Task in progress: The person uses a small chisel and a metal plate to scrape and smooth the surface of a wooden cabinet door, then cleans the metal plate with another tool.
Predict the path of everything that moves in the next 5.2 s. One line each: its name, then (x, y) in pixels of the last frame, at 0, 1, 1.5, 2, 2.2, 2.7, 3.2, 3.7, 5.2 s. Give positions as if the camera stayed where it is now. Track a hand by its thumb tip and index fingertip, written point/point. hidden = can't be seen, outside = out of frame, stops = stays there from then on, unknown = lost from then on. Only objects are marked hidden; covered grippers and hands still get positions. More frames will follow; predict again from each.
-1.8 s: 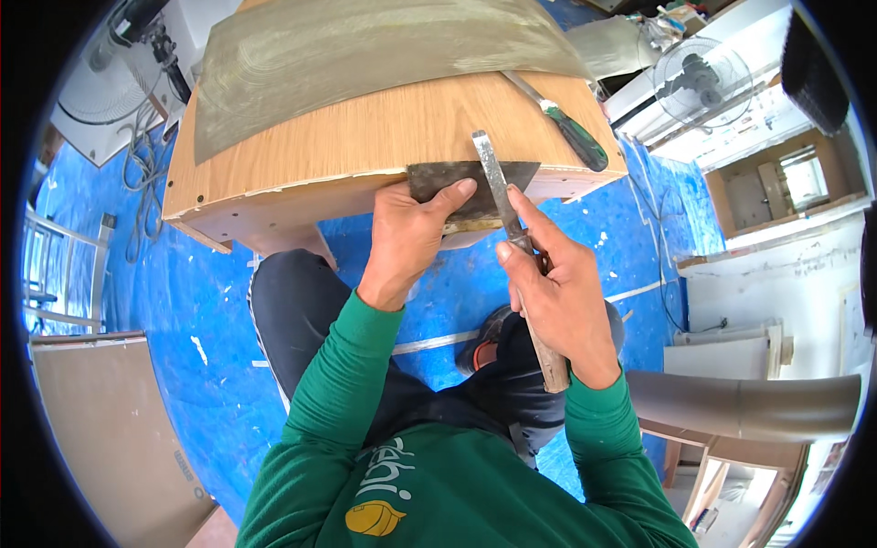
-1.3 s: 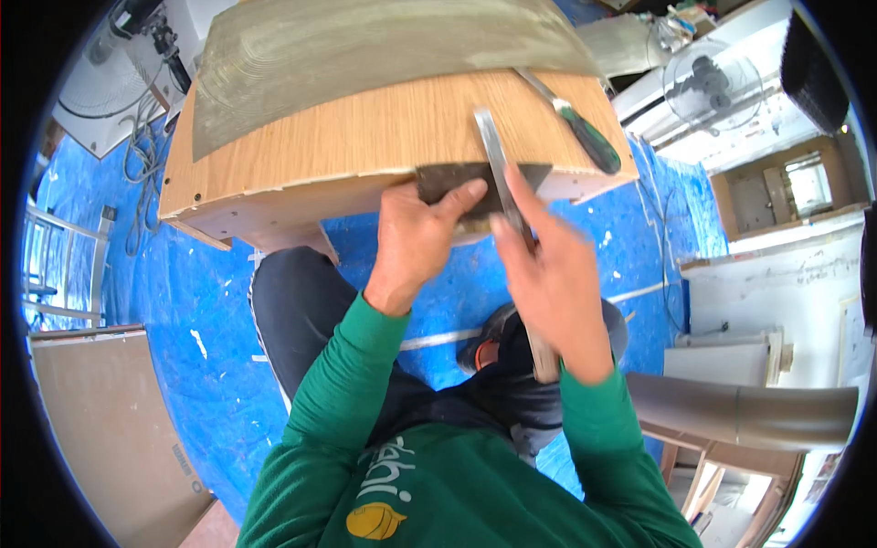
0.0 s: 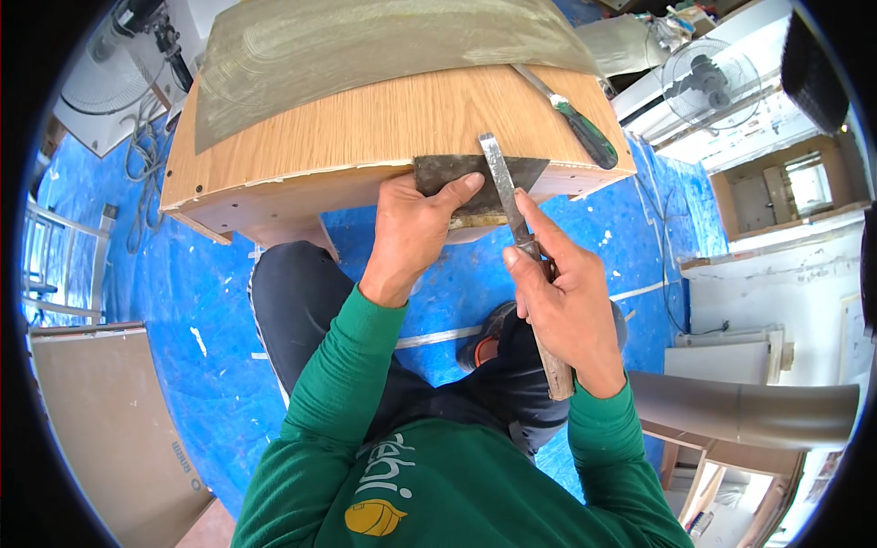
wooden-handled chisel: (526, 245) (534, 233) (521, 232) (519, 232) (503, 189) (529, 238) (524, 236) (506, 186) (501, 171)
right hand: (512, 255)/(518, 199) (524, 252)/(538, 192) (514, 250)/(516, 193) (513, 253)/(516, 195) (495, 205)/(502, 154) (518, 258)/(524, 200) (515, 256)/(518, 200) (497, 202)/(503, 150) (489, 181)/(491, 127)

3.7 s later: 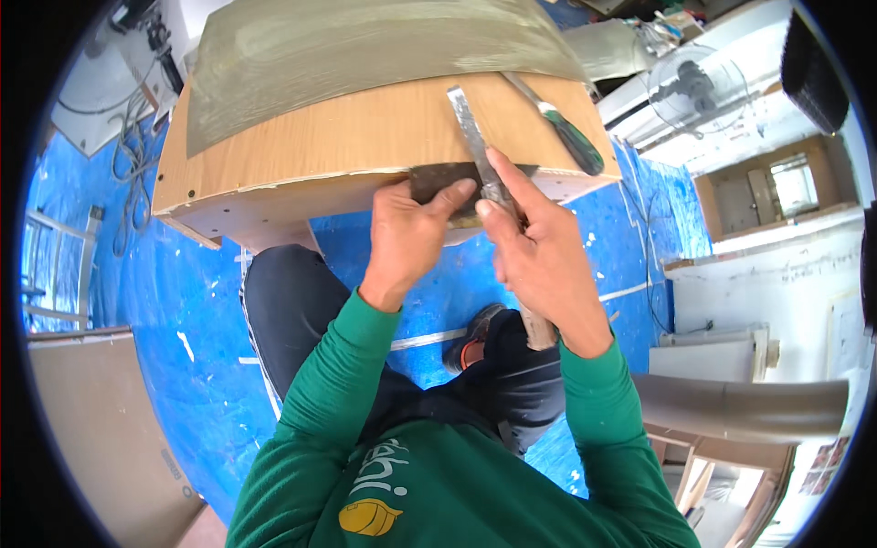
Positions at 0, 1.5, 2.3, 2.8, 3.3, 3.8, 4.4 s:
wooden-handled chisel: (496, 196) (491, 181) (516, 255) (495, 195) (524, 253) (514, 255) (510, 196)
right hand: (487, 212)/(493, 160) (479, 191)/(482, 137) (507, 274)/(512, 219) (487, 220)/(496, 170) (511, 270)/(520, 214) (504, 274)/(509, 219) (496, 210)/(505, 158)

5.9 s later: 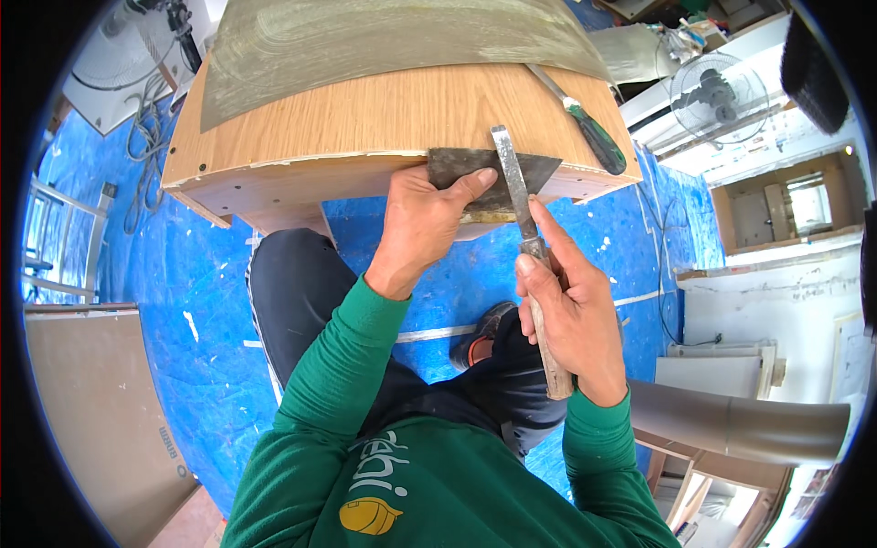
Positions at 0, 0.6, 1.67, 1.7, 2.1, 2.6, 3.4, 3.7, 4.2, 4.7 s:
wooden-handled chisel: (532, 245) (536, 242) (531, 248) (530, 248) (528, 245) (515, 181) (528, 249) (530, 254) (559, 217) (535, 255)
right hand: (522, 264)/(530, 209) (525, 260)/(533, 203) (518, 266)/(529, 210) (518, 265)/(528, 210) (516, 263)/(526, 209) (508, 197)/(518, 145) (518, 266)/(526, 208) (517, 274)/(525, 217) (541, 234)/(554, 180) (521, 272)/(530, 216)

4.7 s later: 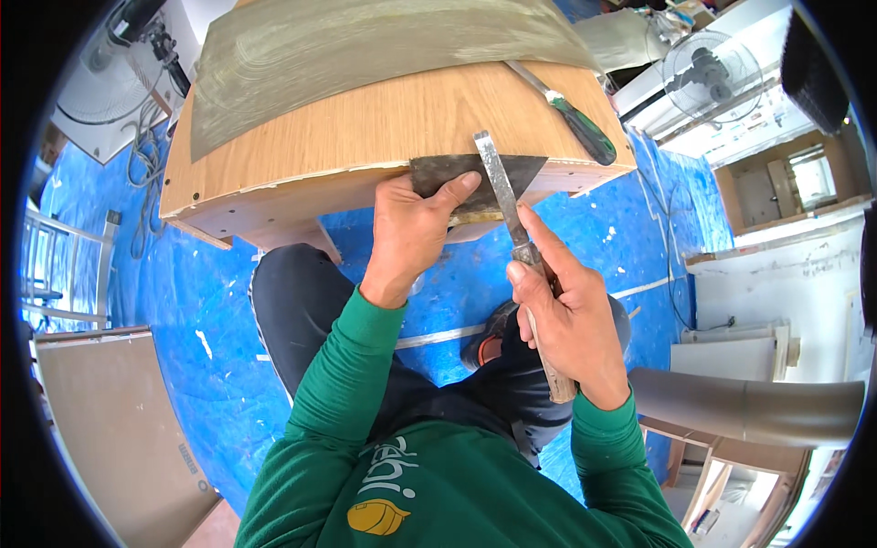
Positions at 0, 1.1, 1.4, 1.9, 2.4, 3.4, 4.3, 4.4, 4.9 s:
wooden-handled chisel: (526, 253) (524, 217) (522, 255) (520, 257) (601, 216) (566, 269) (543, 263) (541, 262) (546, 245)
dark metal scraper plate: (477, 186) (474, 185) (472, 185) (478, 189) (483, 193) (501, 249) (477, 245) (473, 244) (473, 218)
left hand: (472, 178)/(473, 169) (470, 177)/(469, 168) (470, 175)/(471, 167) (473, 181)/(472, 172) (472, 184)/(468, 161) (505, 235)/(500, 203) (476, 236)/(475, 192) (473, 236)/(473, 193) (473, 204)/(470, 182)
right hand: (512, 271)/(519, 214) (510, 235)/(523, 176) (510, 274)/(518, 214) (508, 281)/(515, 222) (574, 217)/(596, 175) (535, 277)/(549, 264) (513, 270)/(525, 256) (511, 270)/(523, 256) (516, 249)/(527, 235)

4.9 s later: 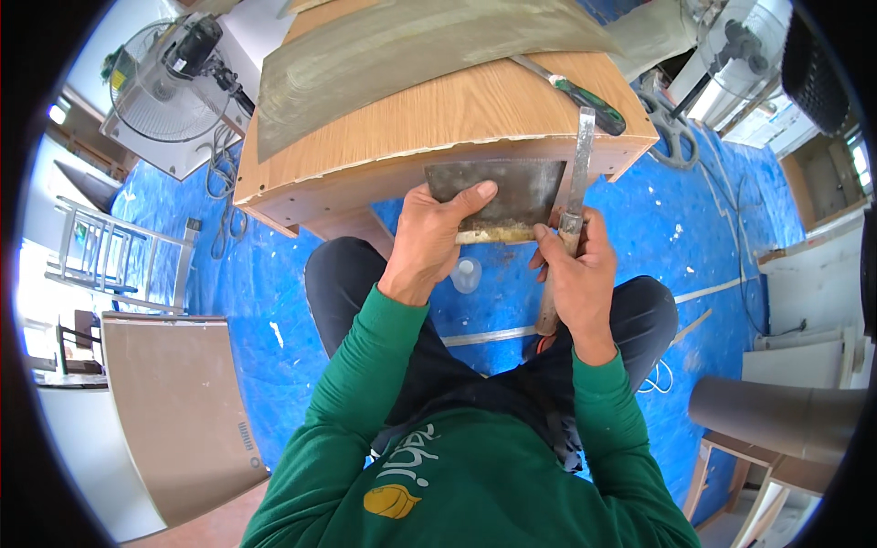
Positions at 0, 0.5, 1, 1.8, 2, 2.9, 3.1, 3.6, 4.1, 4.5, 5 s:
wooden-handled chisel: (570, 223) (558, 223) (541, 211) (532, 211) (531, 210) (534, 201) (537, 205) (537, 210) (526, 167) (534, 203) (529, 209)
dark metal scraper plate: (496, 200) (489, 178) (497, 172) stops
left hand: (489, 185)/(490, 169) (488, 167)/(485, 154) (491, 160)/(494, 158) stops
right hand: (540, 227)/(553, 216) (544, 232)/(564, 184) (529, 226)/(542, 178) (517, 225)/(530, 178) (516, 224)/(528, 176) (521, 216)/(530, 168) (522, 219)/(531, 171) (524, 226)/(534, 177) (512, 178)/(523, 140) (519, 217)/(527, 169) (515, 229)/(525, 180)

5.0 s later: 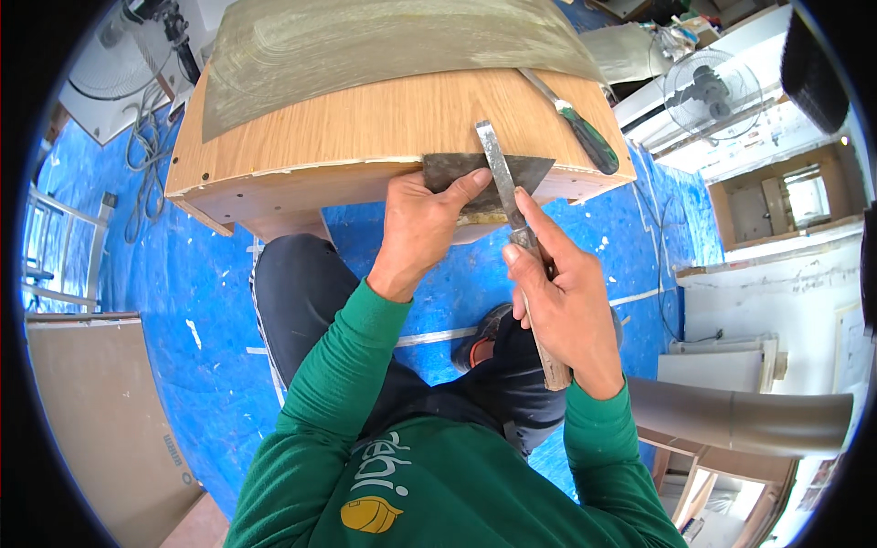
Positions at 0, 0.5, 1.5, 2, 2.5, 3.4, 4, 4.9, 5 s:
wooden-handled chisel: (522, 237) (549, 219) (522, 236) (507, 195) (528, 245) (523, 243) (505, 184) (526, 249) (527, 248)
right hand: (508, 257)/(517, 204) (536, 233)/(546, 181) (511, 254)/(519, 197) (498, 208)/(509, 159) (514, 263)/(523, 207) (511, 261)/(519, 207) (498, 193)/(504, 148) (513, 268)/(520, 212) (512, 267)/(521, 212)

